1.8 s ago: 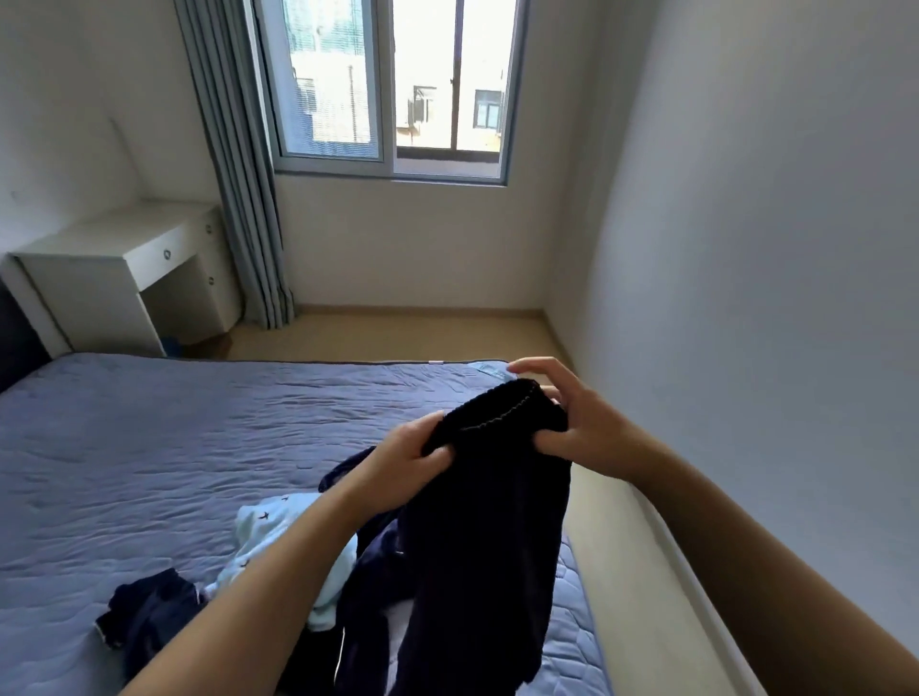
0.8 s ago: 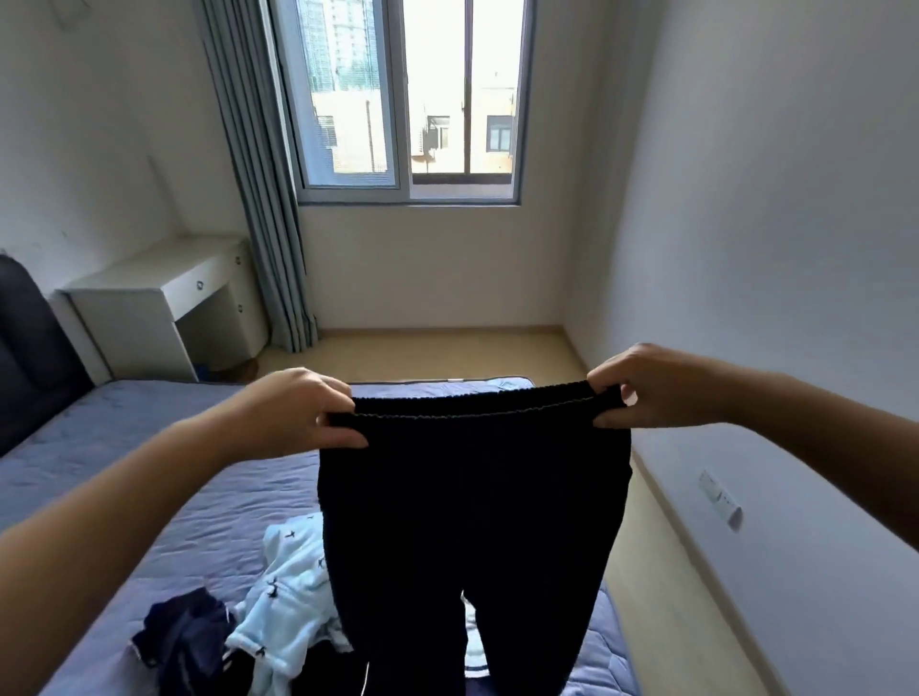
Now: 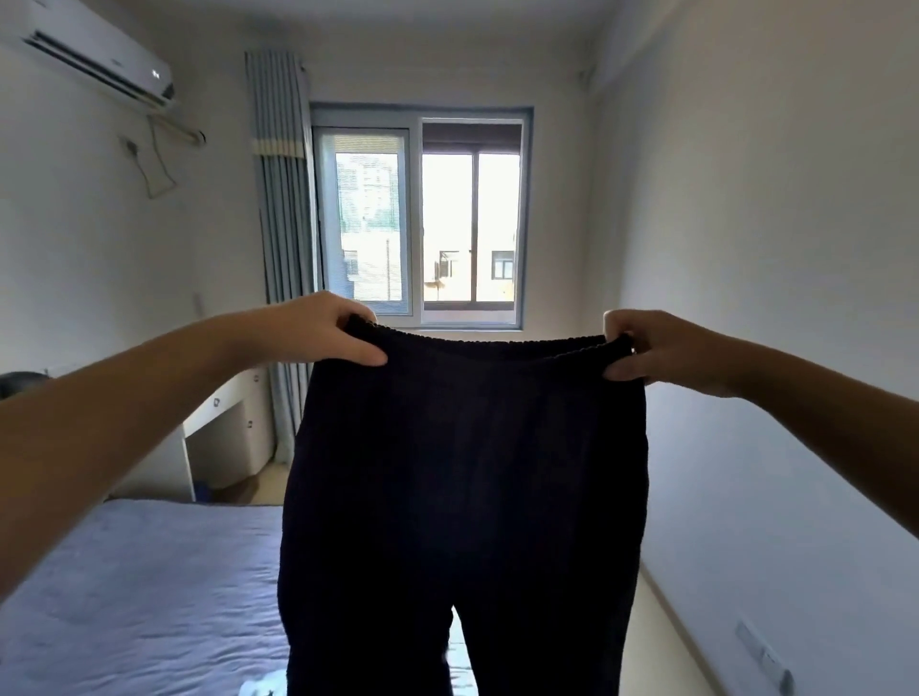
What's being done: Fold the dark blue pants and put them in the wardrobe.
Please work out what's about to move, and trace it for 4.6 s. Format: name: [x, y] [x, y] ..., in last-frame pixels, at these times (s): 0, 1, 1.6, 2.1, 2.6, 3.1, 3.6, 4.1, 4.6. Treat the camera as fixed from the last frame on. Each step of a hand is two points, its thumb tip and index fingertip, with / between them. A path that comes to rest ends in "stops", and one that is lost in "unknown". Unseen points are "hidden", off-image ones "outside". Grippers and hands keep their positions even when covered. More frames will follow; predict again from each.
dark blue pants: [467, 509] [481, 538] [481, 624] [491, 679] outside outside outside [473, 688] [464, 688]
left hand: [387, 360]/[380, 358] [397, 383]/[387, 398] [408, 505]/[419, 495] [423, 641]/[451, 574] [427, 586]/[443, 604] [432, 608]/[414, 633] [386, 641]/[399, 634] [420, 631]/[410, 607] [424, 581]/[417, 580]
right hand: [604, 374]/[622, 359] [563, 393]/[559, 395] [573, 492]/[561, 488] [542, 504]/[543, 510] [533, 591]/[516, 575] [455, 566]/[427, 564] [469, 563]/[452, 564] [495, 562]/[506, 548] [515, 603]/[489, 574]

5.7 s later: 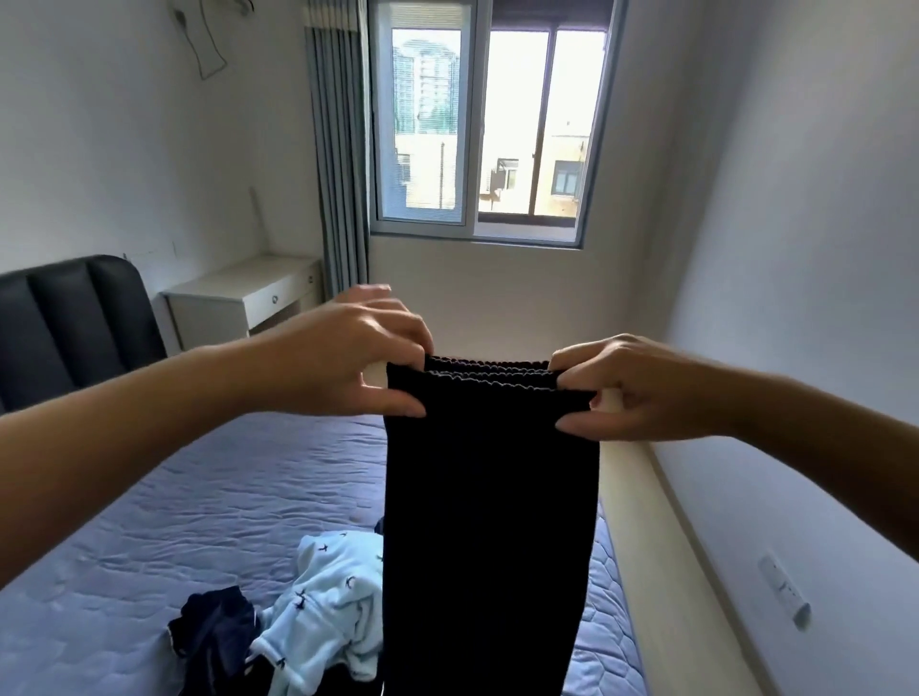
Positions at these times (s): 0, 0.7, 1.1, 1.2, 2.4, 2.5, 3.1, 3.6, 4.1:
dark blue pants: [488, 524] [513, 456] [553, 408] [556, 411] [612, 683] outside outside outside outside
left hand: [431, 411]/[413, 392] [497, 288]/[522, 241] [541, 280]/[541, 279] [543, 287]/[539, 285] [557, 648]/[572, 630] outside outside outside [529, 609]/[523, 608]
right hand: [553, 414]/[591, 417] [575, 325]/[561, 318] [615, 293]/[606, 296] [611, 303]/[610, 306] outside/[667, 690] outside outside outside [565, 625]/[564, 634]

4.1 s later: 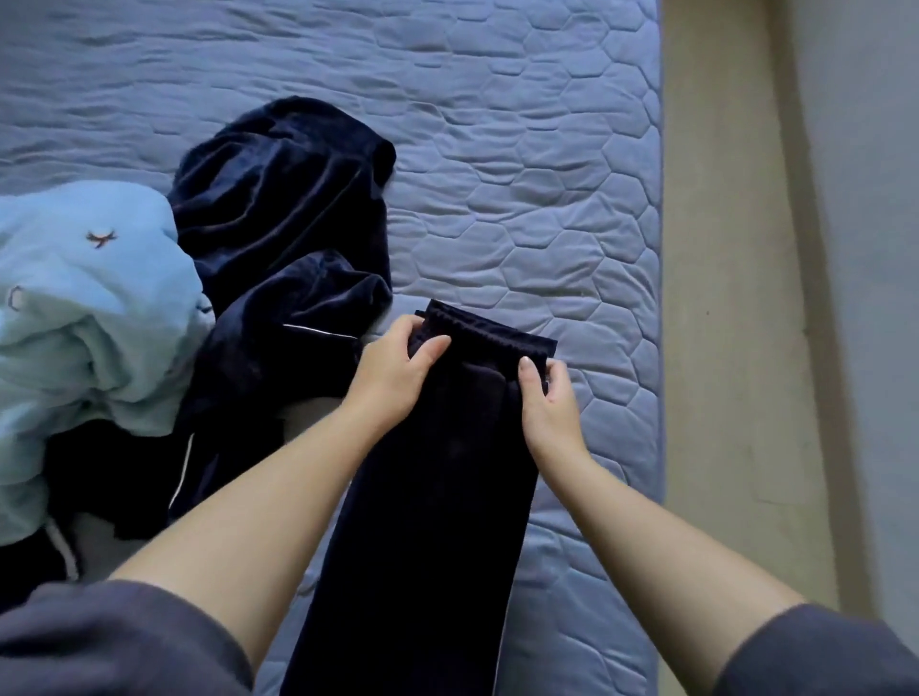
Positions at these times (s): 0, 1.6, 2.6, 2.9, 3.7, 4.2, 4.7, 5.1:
dark blue pants: [438, 495] [467, 520] [469, 505] [476, 458] [465, 403] [464, 409] [468, 415] [469, 401]
left hand: [444, 335]/[435, 328] [372, 619]/[360, 581] [421, 638]/[442, 591] [418, 512]/[419, 511] [399, 379]/[391, 389] [425, 475]/[420, 454] [414, 421]/[397, 430] [399, 363]/[391, 374]
right hand: [525, 358]/[522, 368] [562, 637]/[553, 585] [561, 591]/[503, 565] [520, 571]/[523, 557] [517, 395]/[519, 369] [511, 452]/[517, 441] [518, 431]/[521, 422] [527, 375]/[534, 361]

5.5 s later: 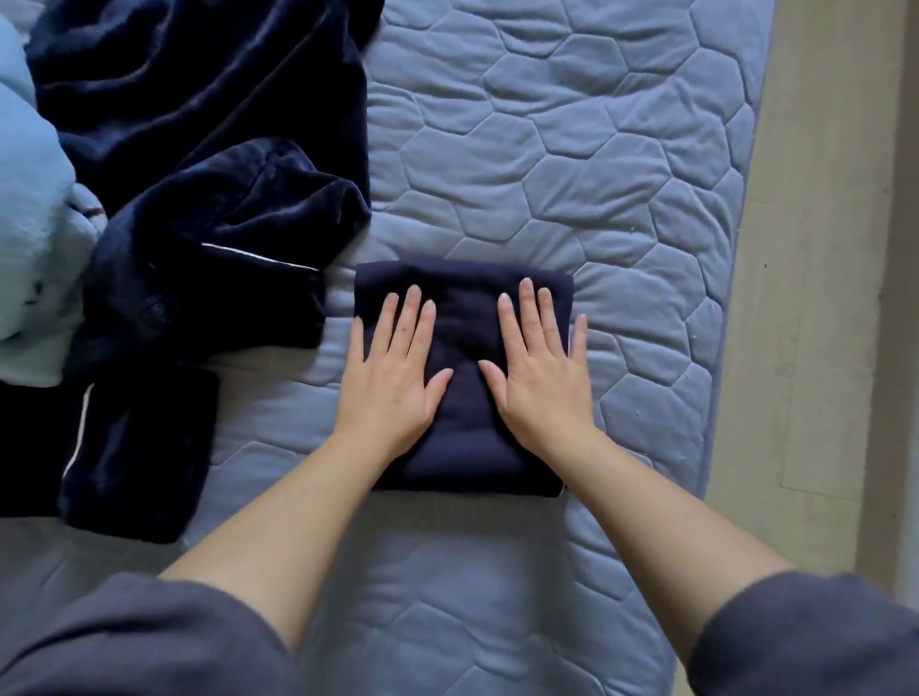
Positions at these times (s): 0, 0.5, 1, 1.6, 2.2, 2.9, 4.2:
left hand: [445, 366]/[424, 299] [405, 363]/[395, 370] outside unknown
right hand: [484, 357]/[510, 292] [515, 366]/[520, 355] outside/[819, 581] unknown

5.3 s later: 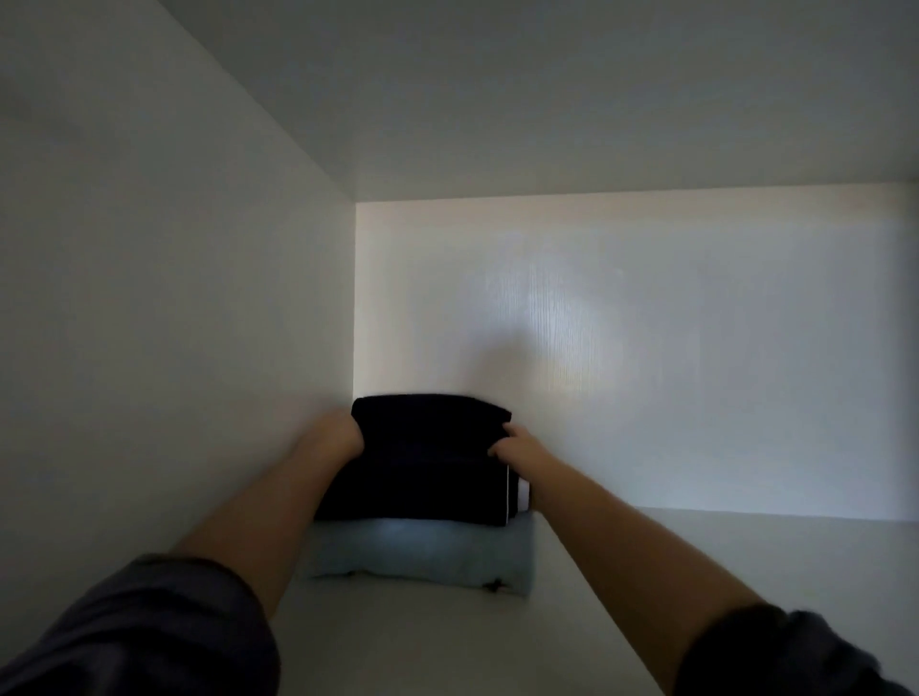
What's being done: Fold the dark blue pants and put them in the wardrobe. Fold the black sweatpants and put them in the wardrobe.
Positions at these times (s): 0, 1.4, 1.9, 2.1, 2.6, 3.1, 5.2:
dark blue pants: [427, 459] [417, 513] hidden hidden hidden hidden hidden
left hand: [352, 433]/[347, 426] outside unknown
right hand: [493, 456]/[498, 429] outside unknown

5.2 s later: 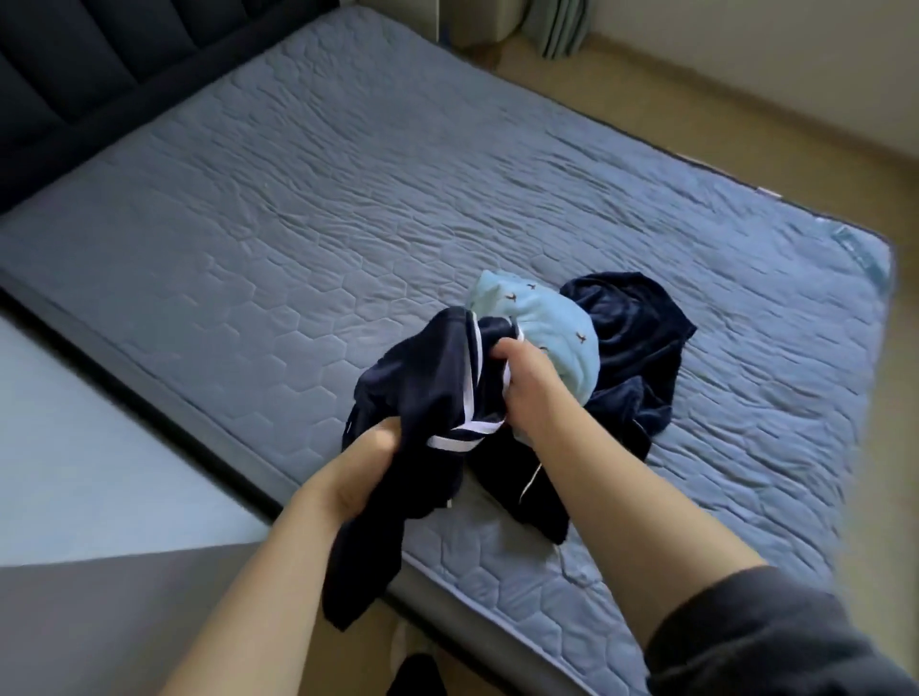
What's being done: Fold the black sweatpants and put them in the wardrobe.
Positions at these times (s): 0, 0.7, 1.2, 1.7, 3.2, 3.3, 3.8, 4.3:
left hand: [426, 431]/[452, 440] outside unknown

